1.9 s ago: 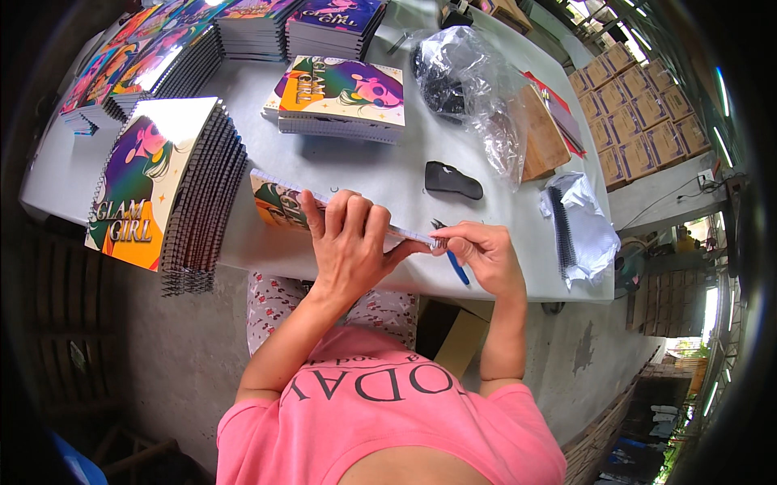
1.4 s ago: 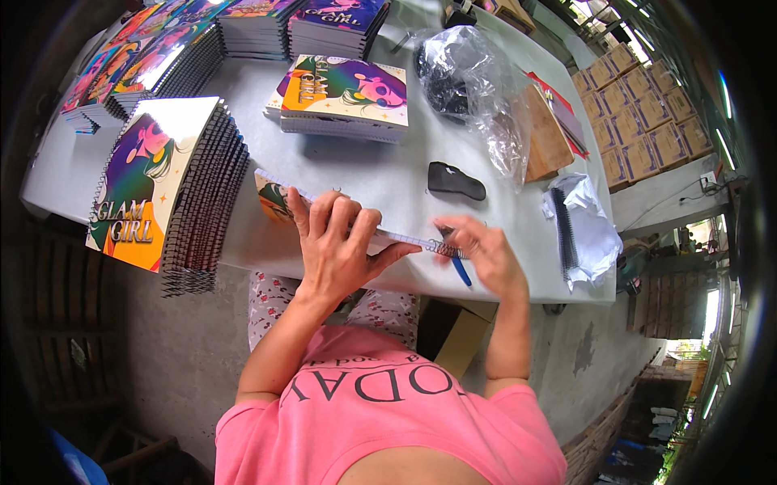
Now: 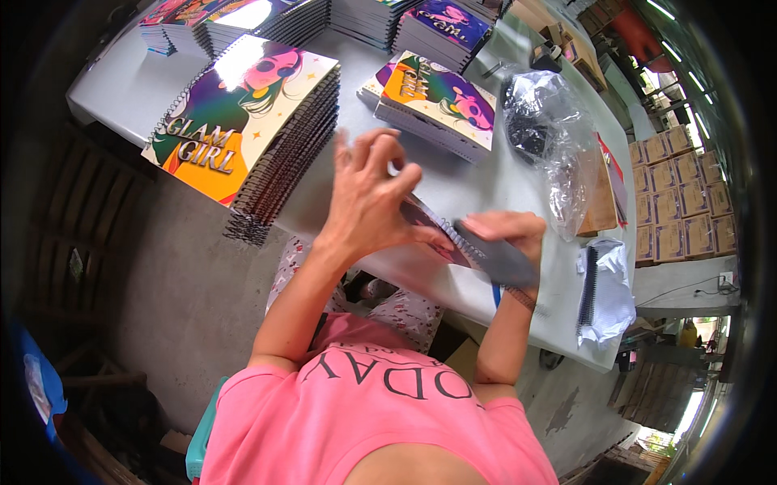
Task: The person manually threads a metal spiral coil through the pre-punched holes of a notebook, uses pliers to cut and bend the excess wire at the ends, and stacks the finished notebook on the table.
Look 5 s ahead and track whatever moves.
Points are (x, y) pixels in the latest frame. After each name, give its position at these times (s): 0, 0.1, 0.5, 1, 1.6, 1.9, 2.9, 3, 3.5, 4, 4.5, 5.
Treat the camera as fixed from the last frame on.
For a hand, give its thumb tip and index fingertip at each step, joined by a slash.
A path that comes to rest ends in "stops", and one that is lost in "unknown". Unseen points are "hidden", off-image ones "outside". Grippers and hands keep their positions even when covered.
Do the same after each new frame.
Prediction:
Glam Girl notebook: (415, 218) (415, 216) (438, 230) (441, 227) (443, 229) (445, 234) (461, 183) (460, 183) (451, 188) (446, 181) (235, 97) (213, 130)
metal spiral coil: (486, 264) (489, 252) (487, 250) (493, 246) (465, 230) (462, 234) (480, 167) (479, 166) (476, 170) (468, 138) (147, 38) (274, 152)
blue-handled pliers: (497, 292) (497, 292) (497, 292) (497, 292) hidden hidden (462, 242) (453, 239) (436, 258) (476, 258) (481, 258) (487, 259)
black rubber pad: (495, 255) (486, 215) (458, 201) (492, 195) (423, 179) (419, 182) (522, 224) stops
left hand: (442, 237)/(407, 183) (448, 244)/(417, 191) (450, 237)/(422, 190) (439, 226)/(401, 168) (437, 228)/(393, 159) (436, 232)/(390, 164) (409, 198)/(429, 172) (404, 199)/(428, 171) (398, 204)/(423, 180) (356, 169)/(347, 139) (122, 168)/(84, 147) (144, 154)/(163, 126)
right hand: (496, 237)/(494, 224) (487, 226)/(484, 214) (479, 219)/(474, 207) (468, 208)/(466, 186) (442, 197)/(432, 178) (444, 192)/(429, 175) (451, 266)/(472, 226) (438, 264)/(458, 221) (431, 274)/(434, 235) (459, 270)/(485, 245) (441, 69)/(464, 35) (161, 110)/(150, 93)

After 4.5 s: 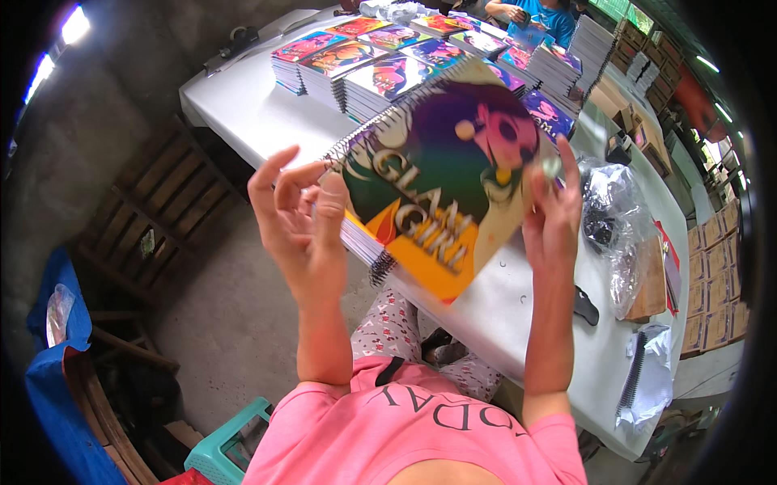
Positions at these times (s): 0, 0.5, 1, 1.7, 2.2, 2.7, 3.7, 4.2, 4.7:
Glam Girl notebook: (437, 176) (383, 185) (382, 179) (391, 174) stops
Glam Girl notebook: (533, 188) (533, 188) (533, 188) (530, 195) (496, 272) (490, 289) stops
metal spiral coil: (388, 109) (426, 215) (418, 222) (428, 201) stops
left hand: (333, 188)/(288, 155) (298, 179)/(313, 162) (300, 174)/(309, 169) (290, 351)/(285, 301) (545, 296)/(564, 273) (521, 327)/(530, 319) (538, 334)/(543, 308) (537, 336)/(543, 310) (526, 319)/(537, 291)
right hand: (544, 176)/(559, 146) (345, 154)/(329, 134) (459, 121)/(446, 119) (559, 214)/(566, 227) (527, 307)/(539, 295) (630, 361)/(638, 355) (574, 337)/(576, 327) (567, 343)/(559, 340) (564, 344)/(564, 332)

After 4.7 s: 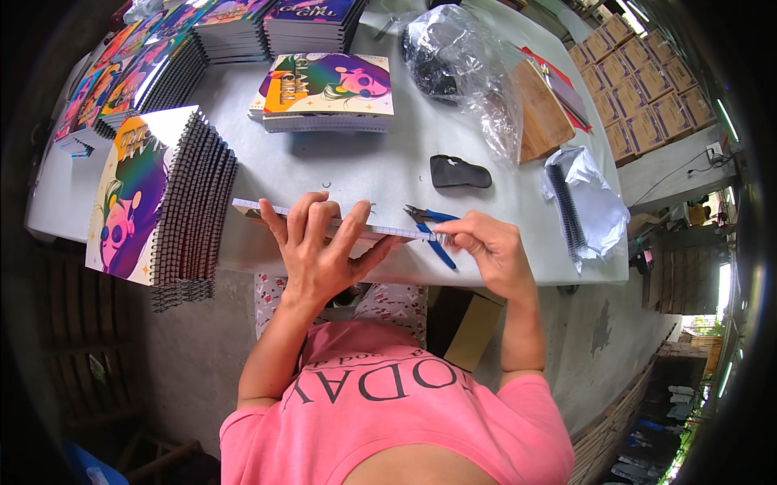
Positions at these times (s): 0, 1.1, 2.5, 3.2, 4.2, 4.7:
Glam Girl notebook: (325, 224) (326, 236) (342, 252) (364, 245) (330, 177) (320, 171)
metal spiral coil: (456, 241) (452, 273) (379, 261) (376, 228) (335, 177) (325, 159)
blue-handled pliers: (431, 228) (431, 228) (431, 228) (431, 228) (371, 246) (393, 246)
black rubber pad: (459, 172) (402, 222) (414, 262) (441, 170) stops
left hand: (383, 235)/(369, 201) (402, 261)/(356, 222) (368, 257)/(282, 213) (324, 222)/(314, 202) (308, 227)/(300, 201) (281, 203)/(256, 176)
right hand: (449, 243)/(441, 228) (439, 230)/(427, 220) (381, 234)/(358, 227) (454, 219)/(462, 178) (351, 282)/(337, 242) (385, 270)/(381, 225)

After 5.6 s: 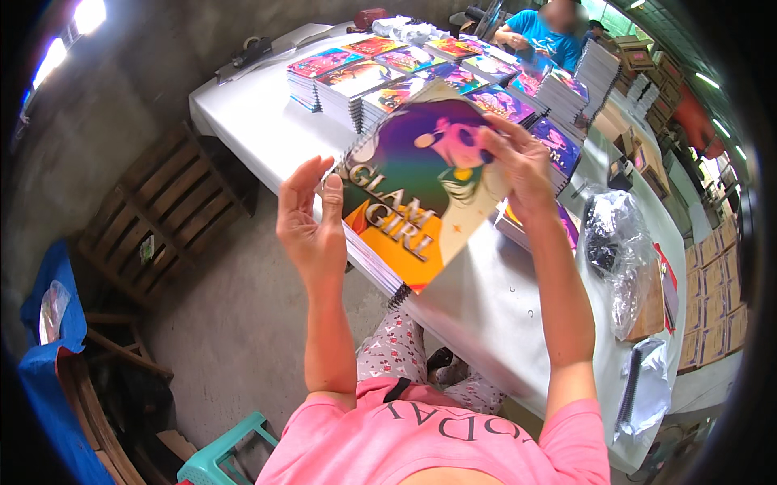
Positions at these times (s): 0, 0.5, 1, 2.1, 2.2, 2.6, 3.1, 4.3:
Glam Girl notebook: (419, 182) (409, 201) (417, 197) stops
Glam Girl notebook: (542, 219) (542, 219) (543, 229) (492, 315) (496, 308) (492, 317) (500, 315) (504, 324)
metal spiral coil: (374, 129) (377, 157) stops
black rubber pad: (576, 318) (576, 318) (576, 318) (576, 318) (576, 318) (576, 318) (576, 318) (605, 374)
left hand: (339, 182)/(322, 165) (330, 194)/(338, 184) (528, 347)/(526, 326) (523, 338)/(526, 330) (526, 336)/(532, 328) (542, 354)/(533, 332) (548, 358)/(534, 331) (547, 353)/(525, 328)
right hand: (483, 139)/(485, 123) (465, 159)/(462, 157) (568, 251)/(572, 258) (627, 378)/(634, 374) (632, 378)/(639, 370) (582, 371)/(591, 344) (558, 366)/(568, 351) (589, 365)/(585, 356)

